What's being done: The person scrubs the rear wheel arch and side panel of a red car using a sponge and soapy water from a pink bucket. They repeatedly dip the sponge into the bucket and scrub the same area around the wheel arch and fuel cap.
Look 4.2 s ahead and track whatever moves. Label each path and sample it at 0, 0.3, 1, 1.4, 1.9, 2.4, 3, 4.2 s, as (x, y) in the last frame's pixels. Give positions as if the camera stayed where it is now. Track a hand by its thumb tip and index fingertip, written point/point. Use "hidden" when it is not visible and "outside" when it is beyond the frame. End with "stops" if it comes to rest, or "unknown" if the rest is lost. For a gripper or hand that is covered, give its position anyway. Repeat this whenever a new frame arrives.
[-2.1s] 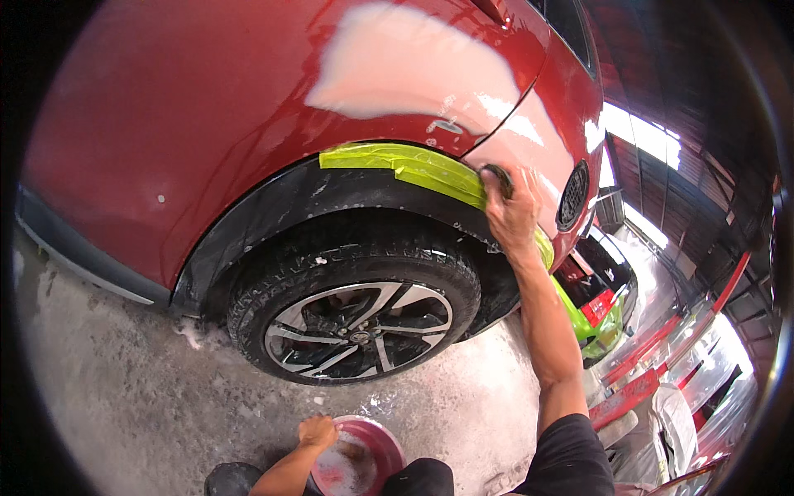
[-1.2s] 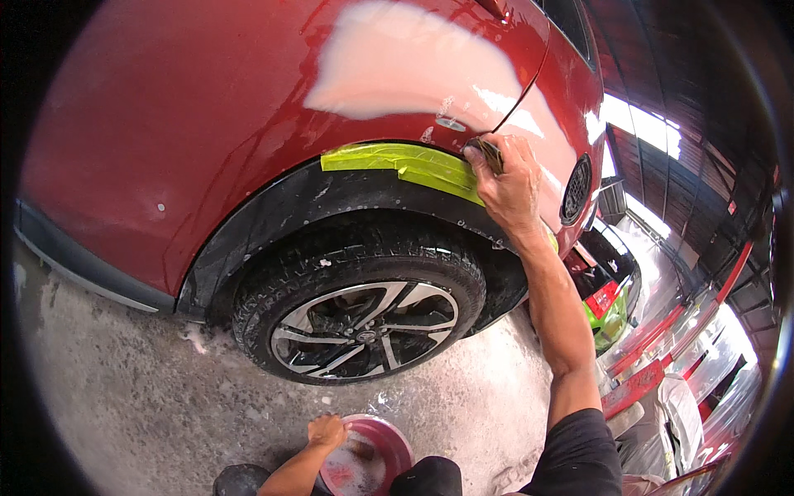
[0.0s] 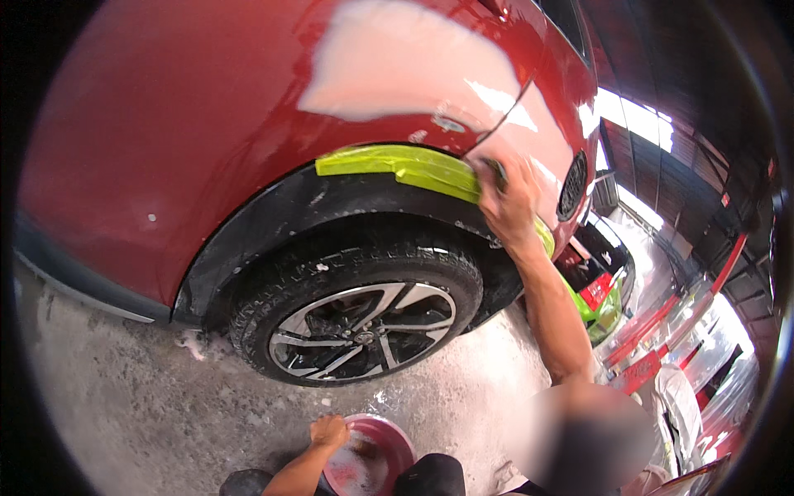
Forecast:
folded grey and yellow sandpaper: (494, 172) (484, 168) (492, 178) (497, 172) (497, 173) (476, 166) (460, 153) (466, 156)
right hand: (479, 164)/(487, 154) (473, 162)/(481, 152) (476, 168)/(485, 158) (479, 165)/(488, 155) (485, 171)/(495, 160) (472, 172)/(482, 162) (461, 166)/(471, 157) (460, 161)/(474, 153)

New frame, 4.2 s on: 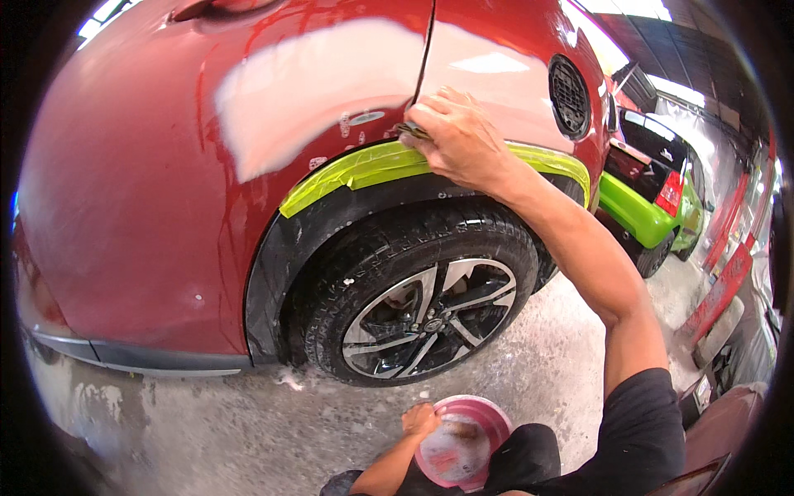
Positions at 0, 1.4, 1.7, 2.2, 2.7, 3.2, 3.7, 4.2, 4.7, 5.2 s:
folded grey and yellow sandpaper: (413, 130) (529, 252) (490, 410) (487, 411) (482, 413) (485, 410) (484, 411) (486, 410) stops
left hand: (446, 409)/(430, 411) (443, 407)/(427, 407) (443, 390)/(437, 382) (385, 131)/(287, 135) (303, 173)/(281, 142) (447, 429)/(441, 424) (448, 457)/(443, 446) (448, 464)/(441, 463) (445, 467)/(439, 463) (463, 447)/(456, 443)
right hand: (410, 138)/(419, 123) (512, 264)/(521, 254) (493, 416)/(489, 406) (488, 417)/(485, 404) (487, 421)/(485, 408) (490, 419)/(486, 404) (486, 421)/(485, 405) (490, 419)/(487, 401) stops

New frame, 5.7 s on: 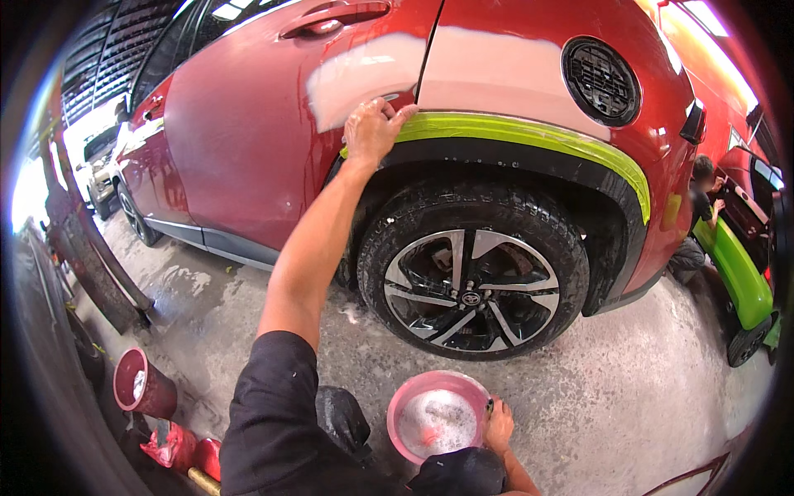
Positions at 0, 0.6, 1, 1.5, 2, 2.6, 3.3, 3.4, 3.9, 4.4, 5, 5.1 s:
left hand: (414, 115)/(386, 119) (419, 112)/(389, 120) (422, 113)/(390, 120) (423, 112)/(391, 123) (418, 112)/(391, 121) (413, 113)/(385, 121) (517, 139)/(512, 95) (523, 193)/(528, 152) (417, 435)/(414, 430) (424, 439)/(421, 435) (431, 432)/(425, 431) (431, 432)/(425, 431)

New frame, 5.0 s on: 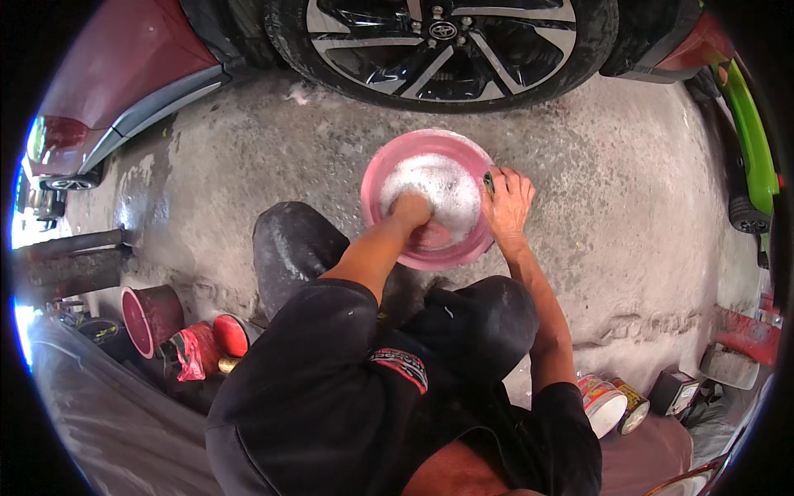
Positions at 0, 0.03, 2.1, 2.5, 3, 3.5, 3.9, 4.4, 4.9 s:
folded grey and yellow sandpaper: (489, 184) (489, 183) (452, 224) (453, 188) (472, 174) (475, 175) (464, 193) (478, 195) (474, 208)
pinkish-red wash sponge: (424, 232) (426, 231) (411, 210) (404, 207) (413, 217) hidden hidden hidden hidden
left hand: (428, 210)/(421, 209) (428, 210)/(421, 209) (424, 194)/(426, 196) (432, 177)/(434, 185) (445, 190)/(438, 199) (432, 243)/(434, 237) (246, 225)/(243, 201) (279, 385)/(279, 383) (326, 398)/(308, 394)
right hand: (486, 187)/(493, 166) (485, 187)/(493, 166) (439, 222)/(445, 211) (458, 186)/(452, 174) (490, 163)/(499, 159) (483, 182)/(489, 172) (479, 194)/(475, 177) (488, 195)/(491, 181) (482, 206)/(484, 197)

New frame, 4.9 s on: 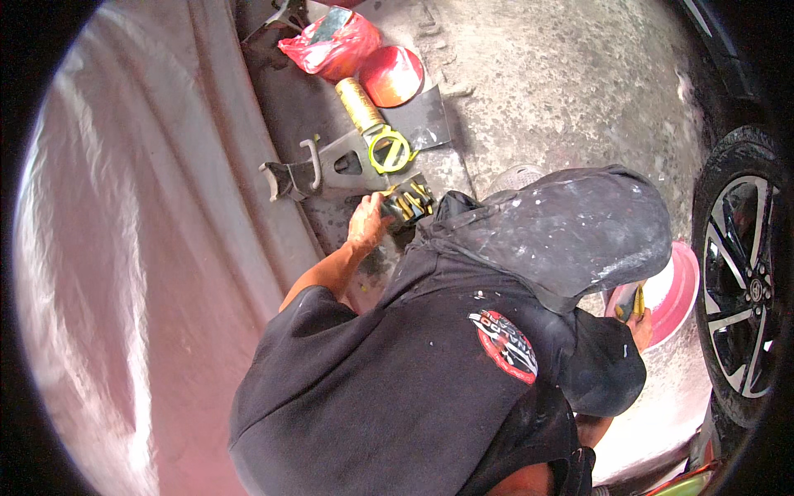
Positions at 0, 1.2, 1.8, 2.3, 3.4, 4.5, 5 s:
folded grey and yellow sandpaper: (631, 305) (618, 290) (647, 322) hidden hidden hidden hidden
grey sandpaper piece with yellow backing: (392, 212) hidden (664, 307) hidden hidden hidden hidden
left hand: (391, 222)/(382, 199) (339, 140)/(338, 129) (665, 296)/(666, 285) (595, 247)/(599, 237) unknown
right hand: (636, 314)/(640, 312) (605, 305)/(616, 285) (682, 323)/(680, 304) (618, 277)/(617, 269) (628, 264)/(627, 254) unknown

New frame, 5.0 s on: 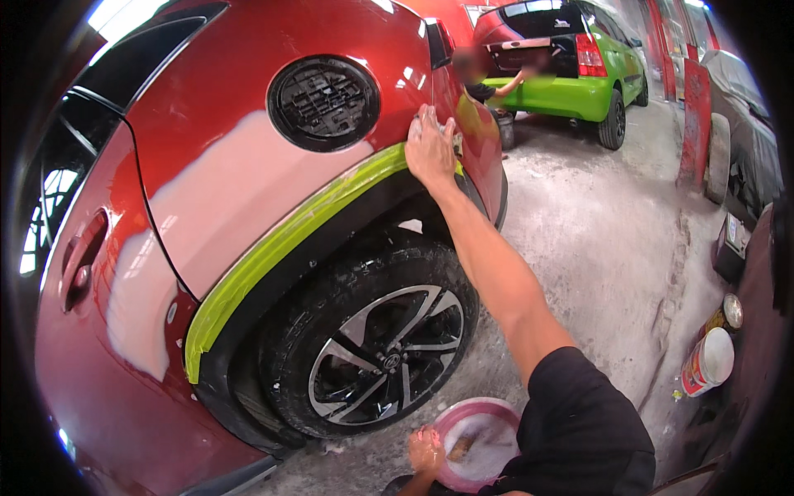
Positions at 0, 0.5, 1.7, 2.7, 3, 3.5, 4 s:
grey sandpaper piece with yellow backing: (452, 136) (457, 125) (456, 134) (450, 130) (446, 121) (448, 122) (457, 121)
right hand: (415, 125)/(425, 107) (447, 126)/(463, 118) (451, 131)/(458, 130) (438, 125)/(450, 124) (431, 118)/(443, 117) (435, 118)/(444, 119) (441, 123)/(453, 116)

